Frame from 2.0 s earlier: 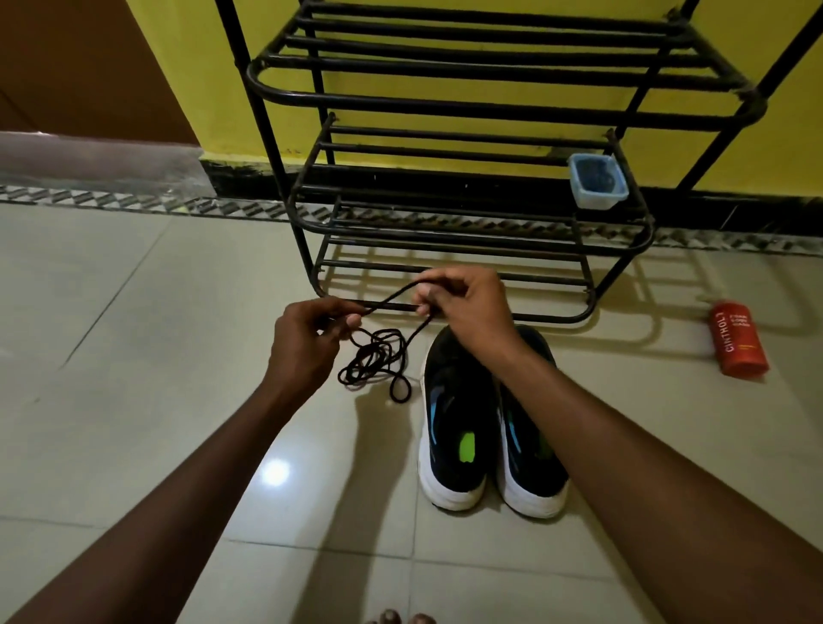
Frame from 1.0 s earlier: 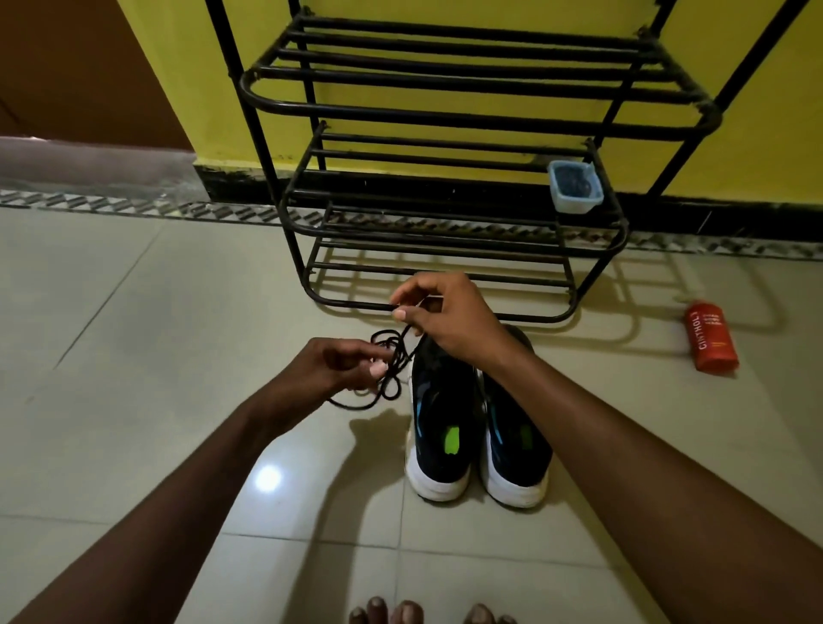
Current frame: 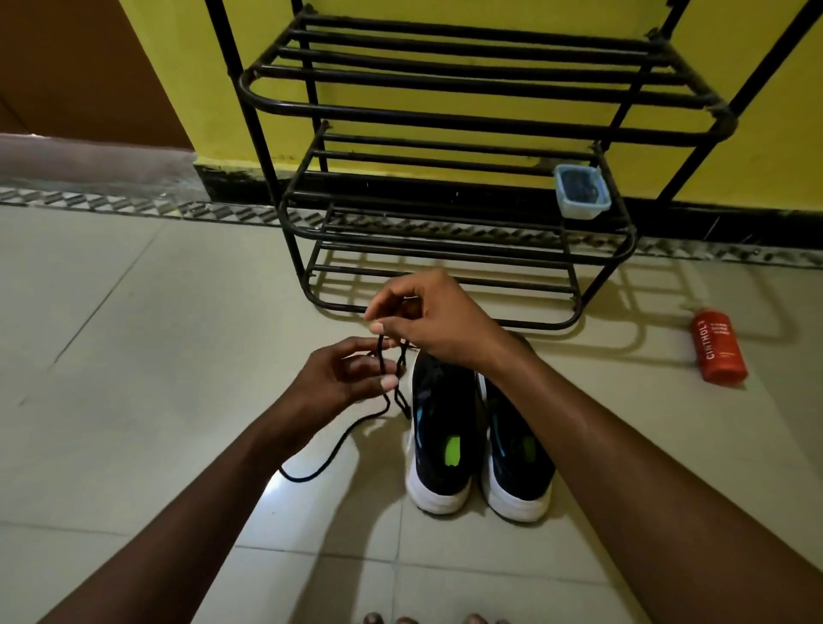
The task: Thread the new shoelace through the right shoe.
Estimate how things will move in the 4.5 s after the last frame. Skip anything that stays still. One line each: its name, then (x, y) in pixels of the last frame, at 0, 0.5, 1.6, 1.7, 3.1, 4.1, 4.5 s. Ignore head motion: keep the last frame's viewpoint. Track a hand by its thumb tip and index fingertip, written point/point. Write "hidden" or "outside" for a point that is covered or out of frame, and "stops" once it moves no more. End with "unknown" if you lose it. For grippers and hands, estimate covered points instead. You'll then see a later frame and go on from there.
black shoelace: (383, 392) (361, 404) (394, 416) (384, 424) (383, 431) (386, 450) (382, 449)
left hand: (396, 385)/(392, 353) (385, 385)/(379, 333) (416, 385)/(414, 398) (406, 398)/(403, 406) (415, 356)/(424, 370) (435, 361)/(441, 355) (433, 352)/(441, 356)
right hand: (376, 323)/(371, 318) (394, 321)/(385, 315) (439, 326)/(430, 321) (454, 335)/(439, 330) (465, 342)/(458, 331) (480, 363)/(478, 344) (443, 407)/(463, 384)

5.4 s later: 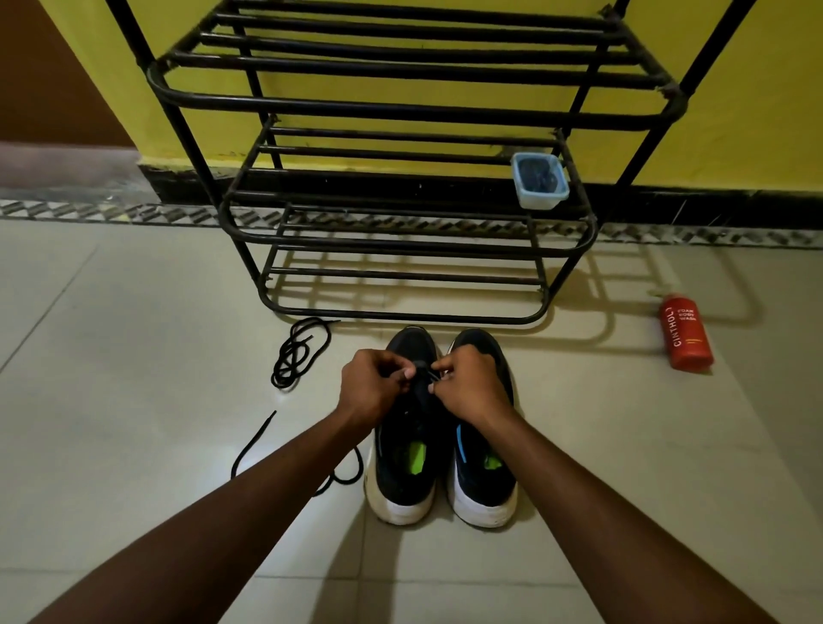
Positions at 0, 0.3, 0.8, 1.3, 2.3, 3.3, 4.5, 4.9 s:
black shoelace: (347, 466) (340, 422) (330, 431) (329, 431) (332, 421) (445, 358) (408, 317) (421, 316)
left hand: (411, 368)/(413, 371) (411, 369)/(417, 371) (414, 376)/(419, 371) (414, 376)/(424, 379) (417, 376)/(421, 368) (416, 374)/(415, 369) (363, 322)/(368, 317) (315, 355)/(317, 362)
right hand: (433, 383)/(434, 364) (435, 385)/(435, 367) (436, 388)/(435, 367) (435, 388)/(434, 367) (434, 367)/(436, 372) (493, 289)/(487, 303) (407, 307)/(411, 290) (486, 291)/(485, 284)

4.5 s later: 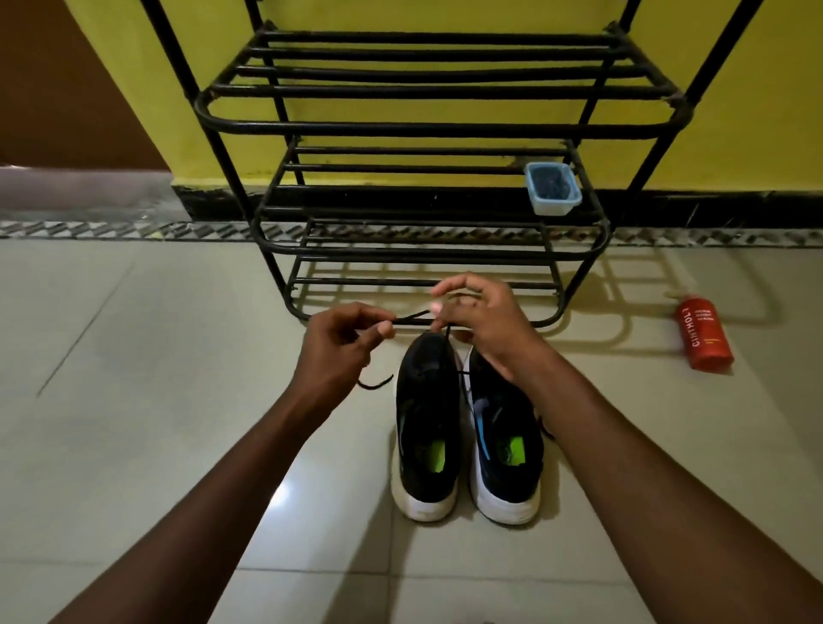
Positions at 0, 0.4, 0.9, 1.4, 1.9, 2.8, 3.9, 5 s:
black shoelace: (431, 319) (441, 319) (427, 334) (462, 362) (524, 369) stops
left hand: (389, 324)/(393, 320) (341, 358)/(344, 364) (414, 326)/(421, 321) (436, 404)/(431, 350) (412, 381)/(415, 374) (409, 380)/(414, 370) (408, 380)/(415, 371) (401, 365)/(415, 371)
right hand: (430, 309)/(433, 294) (503, 294)/(502, 287) (429, 340)/(426, 306) (448, 329)/(444, 334) (429, 369)/(426, 369) (429, 370)/(426, 373) (431, 378)/(426, 385) (425, 377)/(424, 374)

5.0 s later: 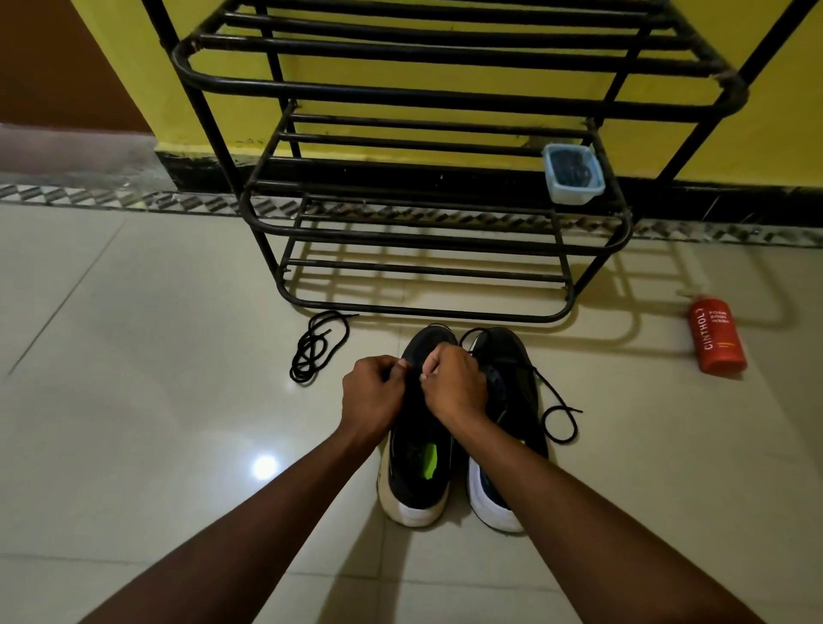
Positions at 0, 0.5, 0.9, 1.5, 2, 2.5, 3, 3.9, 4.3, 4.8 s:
black shoelace: (531, 369) (530, 368) (531, 369) (483, 361) (433, 369) (408, 359) (430, 364) (470, 295) (471, 255) (466, 246)
left hand: (401, 360)/(415, 367) (404, 372)/(411, 369) (416, 362)/(411, 367) (384, 361)/(381, 364) (378, 353)/(365, 352) (399, 298)/(393, 318) (429, 260)/(431, 249) (446, 114)/(444, 165) outside outside
right hand: (425, 373)/(424, 370) (434, 374)/(433, 362) (431, 371)/(441, 355) (434, 417)/(430, 377) (437, 423)/(433, 380) (457, 376)/(459, 335) (481, 335)/(480, 335) (562, 139)/(539, 205) outside/(554, 51) outside

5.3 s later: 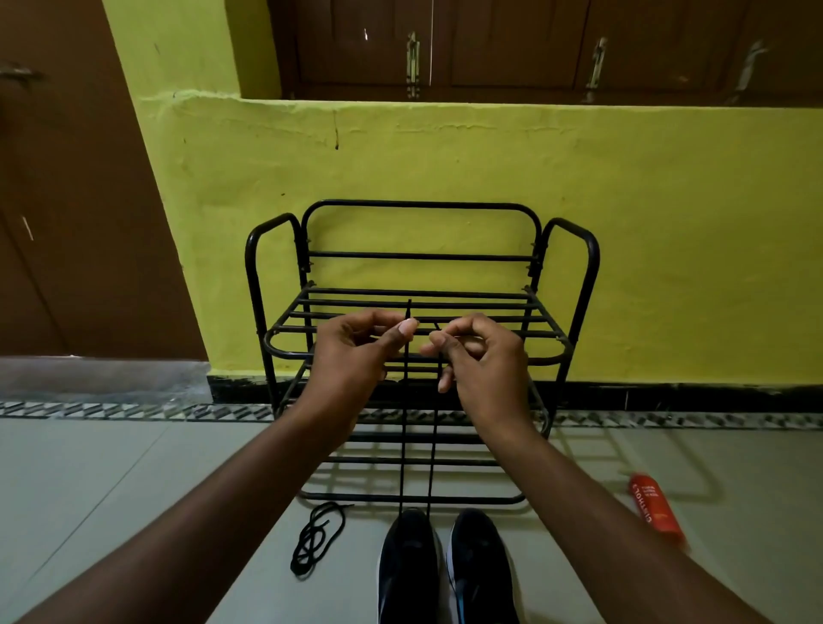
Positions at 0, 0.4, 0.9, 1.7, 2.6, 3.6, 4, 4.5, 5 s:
black shoelace: (417, 437) (419, 479) (413, 544) (425, 538) (417, 432) (427, 430) (424, 473) (412, 547) (415, 557)
left hand: (408, 321)/(409, 322) (396, 347)/(401, 346) (395, 509)/(414, 509) (407, 545)/(411, 533) (409, 330)/(407, 328) (421, 334)/(421, 339) (391, 354)/(394, 358) (382, 511)/(384, 518) (406, 580)/(387, 550)
right hand: (441, 330)/(445, 339) (446, 356)/(455, 357) (448, 509)/(438, 508) (435, 525)/(429, 519) (441, 329)/(446, 318) (444, 339)/(454, 327) (453, 366)/(461, 358) (445, 478)/(442, 483) (434, 536)/(430, 543)

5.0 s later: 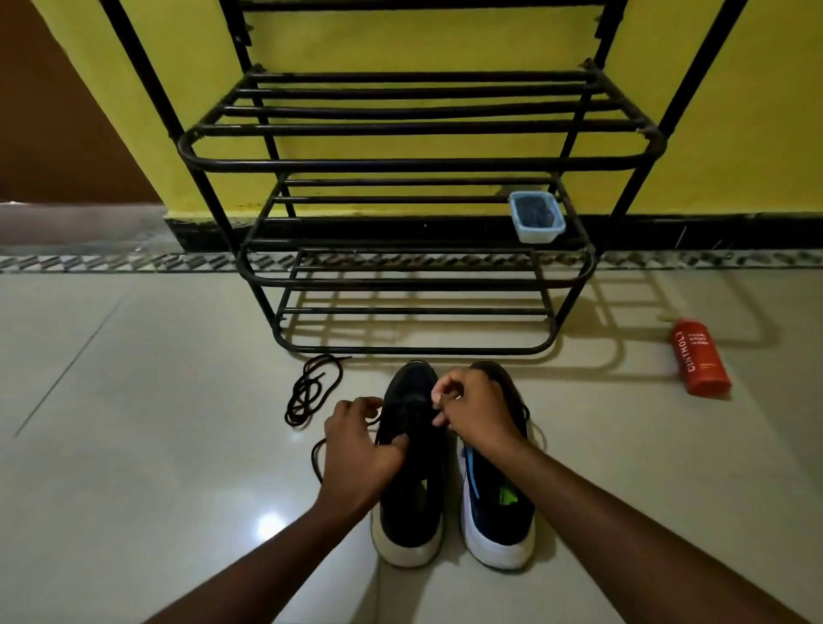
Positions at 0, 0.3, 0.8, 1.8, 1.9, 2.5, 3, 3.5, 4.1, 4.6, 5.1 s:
black shoelace: (418, 414) (412, 411) (397, 418) (396, 419) (396, 419) (396, 417) (375, 433) (347, 429) (352, 429) (349, 487) (358, 447)
left hand: (407, 439)/(386, 407) (399, 425)/(398, 420) (386, 430)/(399, 419) (389, 427)/(403, 413) (389, 427)/(404, 412) (393, 414)/(399, 415) (364, 383)/(369, 385) (380, 361)/(372, 383) (336, 433)/(331, 412) (378, 423)/(383, 401) (354, 353)/(355, 356)
right hand: (441, 393)/(436, 401) (427, 405)/(419, 411) (414, 412)/(406, 420) (412, 417)/(410, 414) (410, 418)/(408, 413) (412, 411)/(405, 411) (405, 427)/(415, 416) (415, 434)/(410, 428) (420, 444)/(416, 422) (416, 431)/(413, 414) (381, 365)/(388, 323)

